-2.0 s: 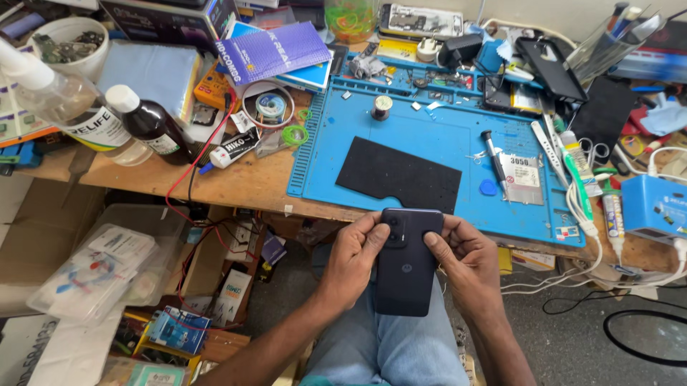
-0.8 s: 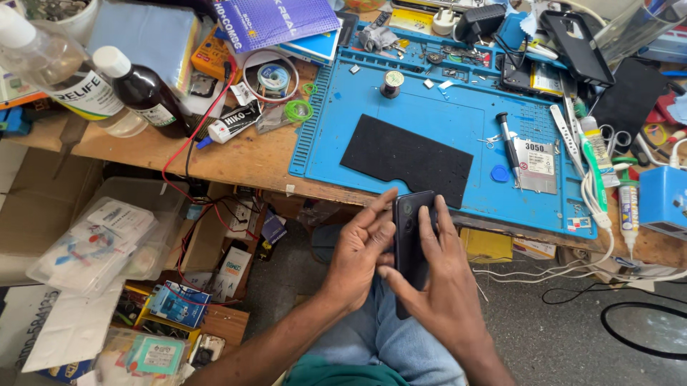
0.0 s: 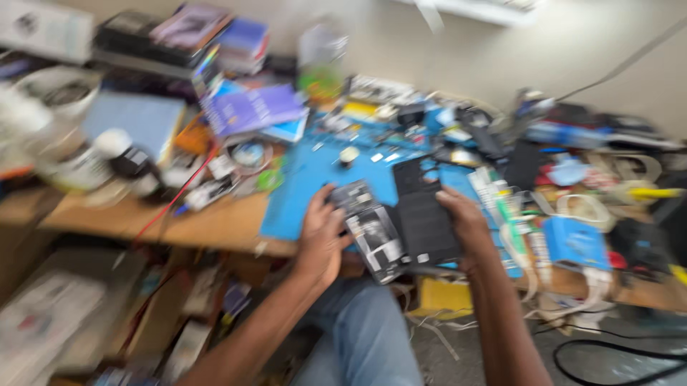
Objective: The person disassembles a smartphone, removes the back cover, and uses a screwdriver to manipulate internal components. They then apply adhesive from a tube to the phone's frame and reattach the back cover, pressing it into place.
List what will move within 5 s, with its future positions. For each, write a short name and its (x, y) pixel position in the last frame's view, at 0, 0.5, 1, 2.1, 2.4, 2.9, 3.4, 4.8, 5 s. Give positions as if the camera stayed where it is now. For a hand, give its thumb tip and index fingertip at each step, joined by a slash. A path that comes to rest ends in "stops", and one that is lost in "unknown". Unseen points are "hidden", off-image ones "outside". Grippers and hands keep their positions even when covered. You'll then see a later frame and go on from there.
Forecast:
smartphone body: (370, 232) (379, 243) (391, 258) stops
dark blue phone back cover: (426, 212) (459, 249) (425, 266) (433, 219) (427, 229) (432, 233) stops
black and silver precision screwdriver: (455, 208) (455, 208) (455, 208) (455, 208) (455, 208) (455, 208) (455, 208) (451, 340) (454, 341)
left hand: (340, 209)/(333, 185) (351, 230)/(326, 199) (412, 201)/(412, 197) (387, 211)/(387, 205) (392, 220)/(390, 215) (388, 213)/(378, 209) (370, 272)/(372, 266) (378, 339)/(371, 335) (380, 339)/(373, 334)
right hand: (440, 194)/(433, 184) (466, 225)/(442, 210) (426, 239)/(408, 236) (423, 208)/(423, 193) (413, 207)/(411, 204) (466, 187)/(461, 197) (446, 283)/(442, 269) (458, 340)/(494, 308) (461, 344)/(497, 314)

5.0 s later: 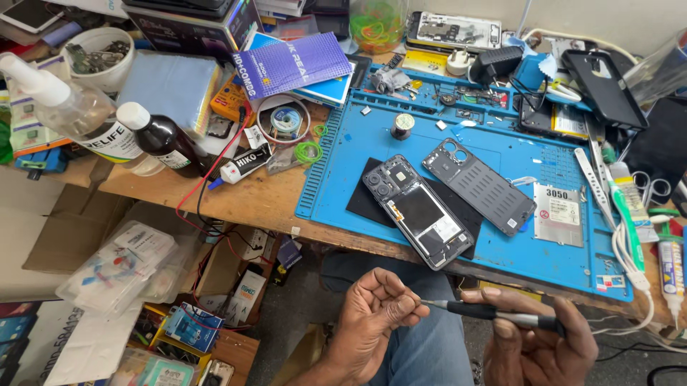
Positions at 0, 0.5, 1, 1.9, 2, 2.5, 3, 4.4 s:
smartphone body: (418, 212) (418, 212) (418, 212) (418, 212) (418, 212) (414, 227) (405, 227) (408, 225)
black and silver precision screwdriver: (496, 314) (496, 316) (494, 316) (543, 289) (552, 282) (552, 265) (459, 241) (418, 191)
left hand: (409, 297)/(403, 290) (412, 295)/(409, 289) (412, 297)/(406, 290) (412, 261)/(405, 174) (396, 235)/(410, 134) (368, 242)/(380, 147) (381, 252)/(385, 155) (383, 246)/(385, 149)
right hand: (503, 319)/(556, 294) (510, 321)/(565, 303) (490, 324)/(559, 296) (547, 288)/(656, 279) (562, 283)/(661, 276) (557, 273)/(662, 259) (469, 251)/(553, 242) (425, 204)/(452, 162)

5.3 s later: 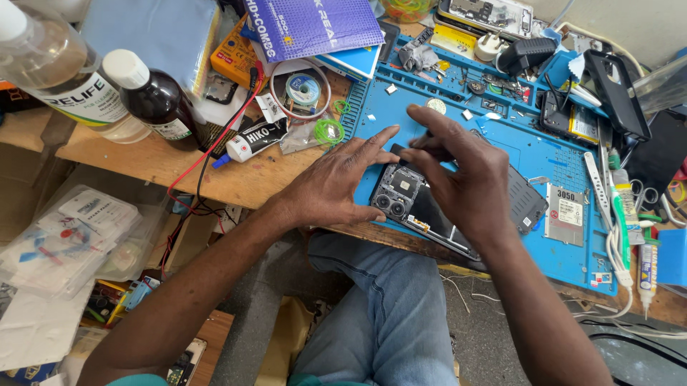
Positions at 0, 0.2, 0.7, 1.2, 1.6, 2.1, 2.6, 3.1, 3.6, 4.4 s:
smartphone body: (427, 211) (428, 211) (426, 205) (423, 202) (421, 201) (414, 197) (413, 191) (395, 179) (395, 179) (401, 184)
black and silver precision screwdriver: (421, 146) (413, 140) (414, 125) (400, 125) (409, 119) (407, 128) (605, 244) (583, 249) (538, 233) (521, 192)
left hand: (379, 222)/(392, 123) (378, 218)/(390, 120) (372, 215)/(384, 117) (372, 211)/(382, 114) (373, 209)/(383, 112) (369, 206)/(385, 108) (358, 202)/(376, 120) (343, 196)/(360, 110) (349, 203)/(366, 118) (409, 220)/(430, 181)
right hand: (411, 154)/(413, 105) (404, 153)/(408, 104) (398, 142)/(405, 90) (389, 143)/(395, 86) (395, 136)/(405, 79) (400, 139)/(417, 82) (587, 232)/(678, 253) (572, 240)/(662, 258) (521, 229)/(602, 226) (509, 191)/(583, 171)

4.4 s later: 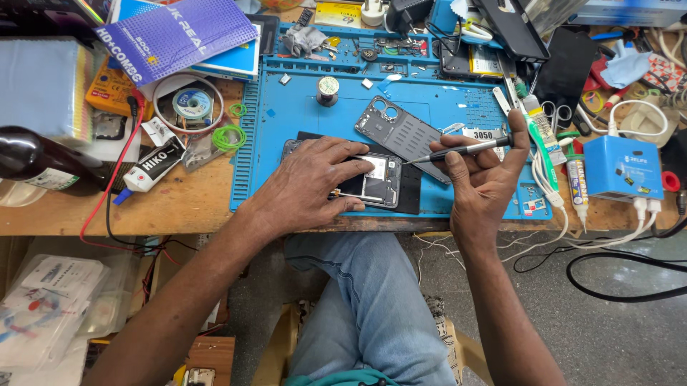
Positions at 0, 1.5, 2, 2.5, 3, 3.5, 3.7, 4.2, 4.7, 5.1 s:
smartphone body: (346, 175) (345, 174) (348, 173) (343, 171) (341, 173) (338, 171) (337, 169) stops
dark blue phone back cover: (408, 137) (408, 137) (408, 137) (408, 137) (408, 137) (408, 137) (408, 137) (409, 132) (430, 103) (429, 103)
black and silver precision screwdriver: (462, 151) (455, 156) (423, 137) (424, 133) (414, 132) (426, 120) (481, 83) (491, 110) stops
left hand: (359, 209)/(370, 165) (360, 208)/(378, 166) (359, 210)/(375, 171) (352, 209)/(380, 168) (355, 214)/(380, 166) (353, 211)/(382, 162) (354, 203)/(385, 164) (349, 187)/(357, 146) (400, 132)/(400, 114) (404, 123)/(411, 124)
right hand: (450, 153)/(514, 113) (443, 160)/(501, 129) (409, 148)/(429, 96) (405, 147)/(412, 96) (408, 147)/(417, 99) (423, 134)/(446, 70) (471, 104)/(501, 38) (428, 181)/(442, 124) (457, 139)/(447, 134) (449, 140)/(436, 126)

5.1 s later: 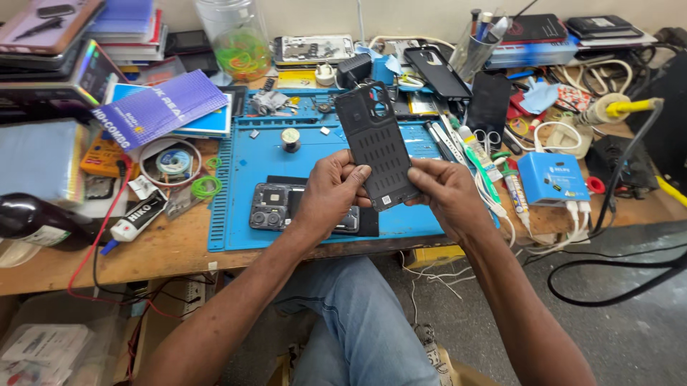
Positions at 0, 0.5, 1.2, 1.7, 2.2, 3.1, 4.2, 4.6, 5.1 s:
smartphone body: (297, 209) (297, 209) (297, 209) (297, 209) (298, 215) (330, 325) (315, 188) (328, 194) (327, 200)
dark blue phone back cover: (378, 147) (372, 145) (362, 187) (282, 215) (281, 216) (311, 336) (303, 189) (318, 196) (320, 200)
left hand: (369, 165)/(376, 164) (366, 166)/(371, 164) (332, 137)/(344, 149) (252, 203)/(253, 173) (263, 219)/(266, 191) (313, 280)/(329, 271) (330, 201)/(308, 174) (311, 213)/(304, 157) (296, 211)/(307, 161)
right hand: (411, 175)/(399, 164) (410, 182)/(403, 157) (419, 176)/(373, 181) (336, 224)/(317, 200) (342, 235)/(320, 207) (354, 261)/(348, 256) (353, 209)/(344, 155) (357, 213)/(348, 166) (359, 220)/(351, 173)

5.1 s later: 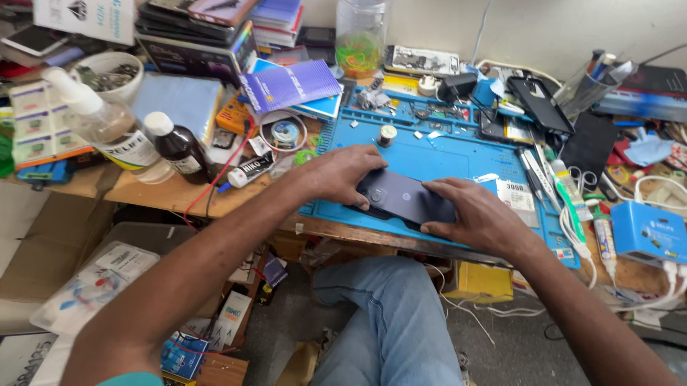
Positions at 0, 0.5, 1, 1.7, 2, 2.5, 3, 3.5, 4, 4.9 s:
left hand: (364, 207)/(385, 164) (360, 210)/(380, 166) (361, 208)/(381, 167) (363, 212)/(378, 172) (359, 213)/(376, 171) (363, 215)/(381, 170) (365, 214)/(381, 172) (360, 207)/(383, 165) (396, 224)/(412, 180) (396, 232)/(412, 188)
right hand: (425, 231)/(426, 184) (441, 232)/(431, 193) (435, 232)/(425, 191) (416, 233)/(409, 171) (411, 233)/(403, 169) (400, 231)/(392, 159) (398, 227)/(390, 154) (411, 232)/(413, 175) (519, 205)/(512, 195) (486, 174)/(476, 167)

